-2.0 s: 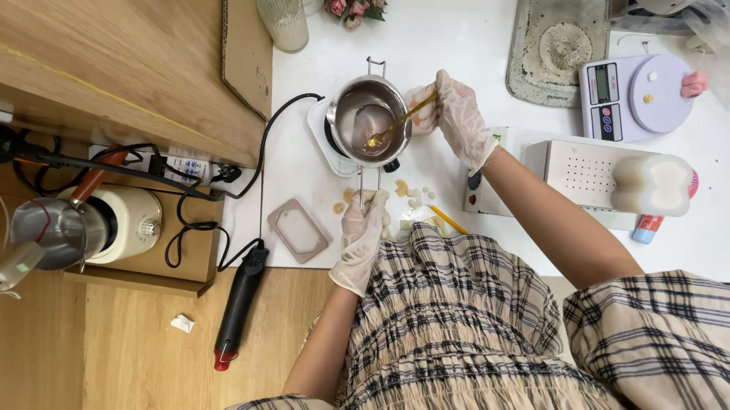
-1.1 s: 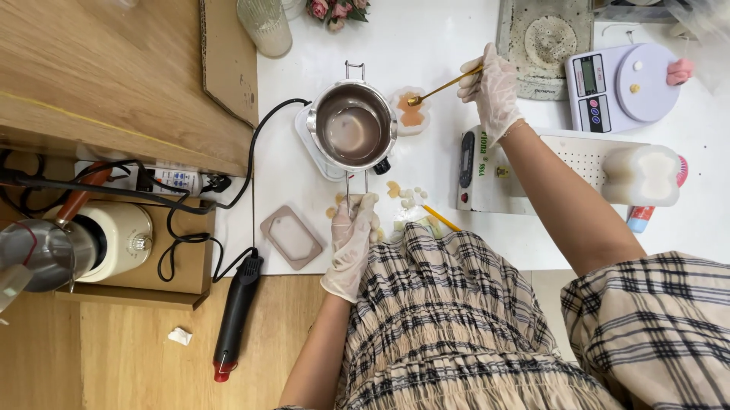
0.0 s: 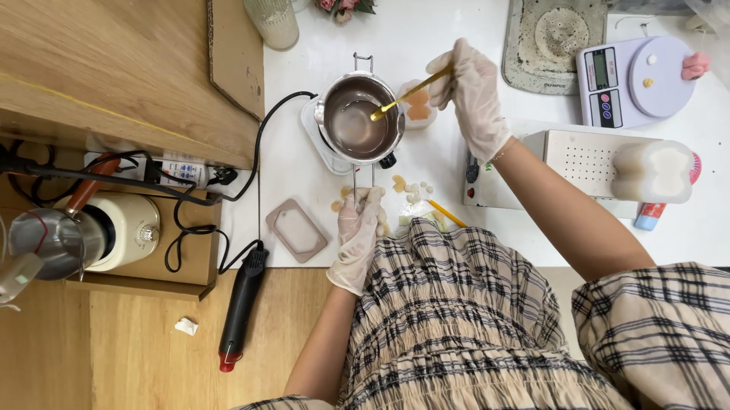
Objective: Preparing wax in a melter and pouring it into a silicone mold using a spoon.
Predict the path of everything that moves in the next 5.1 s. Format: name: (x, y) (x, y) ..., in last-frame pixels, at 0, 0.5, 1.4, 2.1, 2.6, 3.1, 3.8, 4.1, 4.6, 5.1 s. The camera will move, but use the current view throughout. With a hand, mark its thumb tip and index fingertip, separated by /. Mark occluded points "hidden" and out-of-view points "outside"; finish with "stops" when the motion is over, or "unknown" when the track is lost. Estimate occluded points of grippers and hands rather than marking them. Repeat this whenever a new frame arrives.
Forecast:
long gold spoon: (412, 91) (388, 119) (454, 86) (454, 80) (410, 96) (394, 114) (461, 78) (454, 85) (453, 82) (444, 80)
right hand: (465, 42)/(436, 72) (419, 69)/(404, 99) (506, 44)/(478, 69) (510, 40)/(481, 66) (454, 49)/(431, 79) (434, 65)/(412, 97) (521, 33)/(487, 60) (505, 41)/(477, 69) (505, 38)/(478, 67) (510, 26)/(473, 61)

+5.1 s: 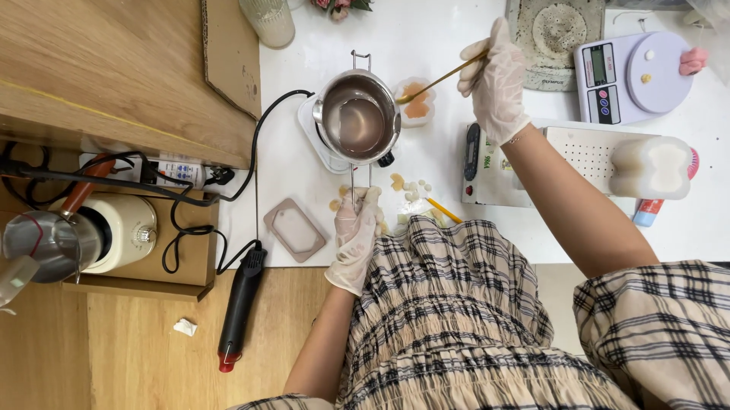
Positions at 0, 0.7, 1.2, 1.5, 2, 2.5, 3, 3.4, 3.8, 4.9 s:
long gold spoon: (443, 77) (394, 111) (432, 81) (449, 78) (446, 75) (454, 73) (397, 102) (397, 113) (440, 82) (453, 80)
right hand: (508, 22)/(472, 58) (429, 65)/(409, 94) (493, 33)/(457, 63) (505, 32)/(474, 61) (489, 25)/(467, 57) (522, 16)/(490, 51) (429, 62)/(414, 86) (438, 69)/(417, 96) (501, 35)/(466, 65) (518, 35)/(487, 64)

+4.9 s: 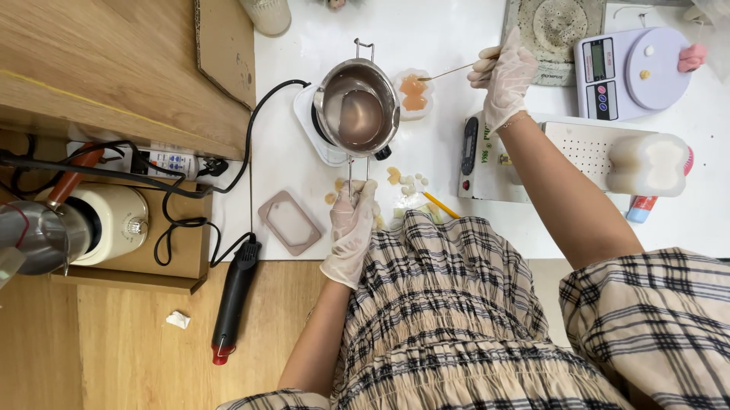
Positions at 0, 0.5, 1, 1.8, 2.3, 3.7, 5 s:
long gold spoon: (452, 71) (401, 91) (405, 98) (461, 71) (455, 68) (383, 103) (455, 67)
right hand: (519, 25)/(487, 55) (444, 47)/(419, 75) (463, 53)/(429, 81) (522, 31)/(488, 57) (511, 21)/(484, 51) (412, 49)/(399, 83) (510, 23)/(484, 49)

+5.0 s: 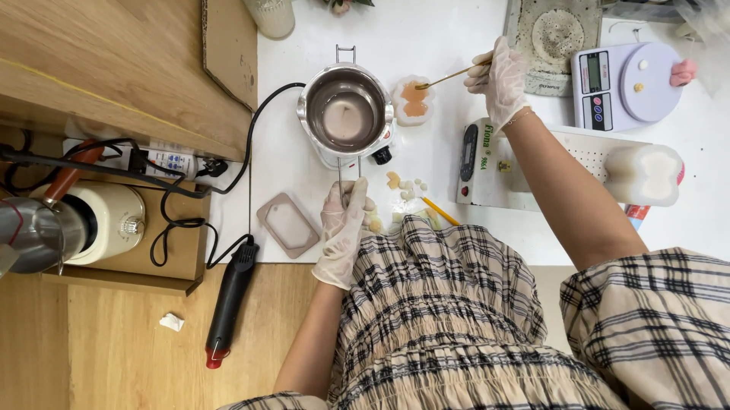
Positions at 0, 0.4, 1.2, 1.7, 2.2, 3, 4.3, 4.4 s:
long gold spoon: (452, 75) (453, 67) (386, 103) (433, 76) (452, 79) (453, 73) (401, 95) (412, 85)
right hand: (506, 34)/(480, 59) (518, 12)/(485, 46) (414, 51)/(402, 84) (488, 26)/(460, 56) (499, 35)/(475, 63) (500, 22)/(478, 56) (444, 46)/(422, 77) (462, 34)/(435, 66)

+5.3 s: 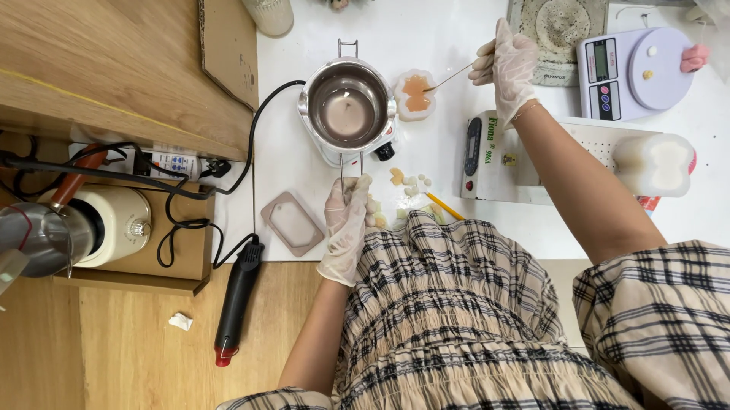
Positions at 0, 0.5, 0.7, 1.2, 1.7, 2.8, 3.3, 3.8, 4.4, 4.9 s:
long gold spoon: (454, 74) (448, 47) (397, 77) (386, 104) (433, 69) (458, 69) (390, 87) (383, 108) (438, 81) (460, 68)
left hand: (368, 180)/(366, 184) (370, 179)/(368, 183) (370, 178)/(367, 182) (373, 177)/(368, 181) (367, 181)/(366, 183) (364, 181)/(363, 185) (371, 178)/(366, 181) (371, 179)/(365, 183) (365, 177)/(363, 181) (326, 184)/(336, 177)
right hand: (503, 17)/(485, 51) outside/(482, 27) (431, 24)/(417, 52) (414, 54)/(403, 81) (486, 16)/(459, 48) (516, 11)/(492, 46) (424, 57)/(415, 70) (418, 66)/(407, 87) (492, 45)/(470, 65) (507, 33)/(490, 51)

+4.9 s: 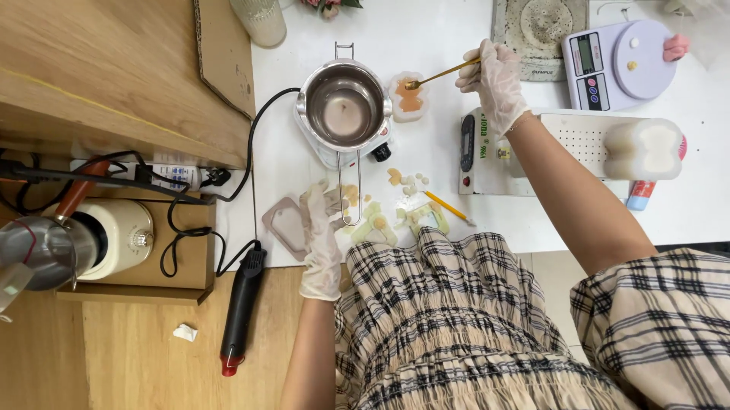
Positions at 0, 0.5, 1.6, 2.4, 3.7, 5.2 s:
long gold spoon: (444, 73) (435, 79) (410, 113) (409, 117) (460, 111) (396, 125)
steel melting pot with wire handle: (344, 106) (344, 106) (344, 106) (359, 108) stops
left hand: (315, 190)/(326, 183) (318, 244)/(323, 238) (347, 184)/(356, 181) (369, 179)/(377, 186) (364, 181)/(376, 183) (366, 180)/(364, 180)
right hand: (487, 38)/(472, 55) (450, 48)/(451, 65) (443, 108)/(433, 112) (430, 101)/(418, 111) (492, 104)/(473, 110) (442, 115)/(422, 120)

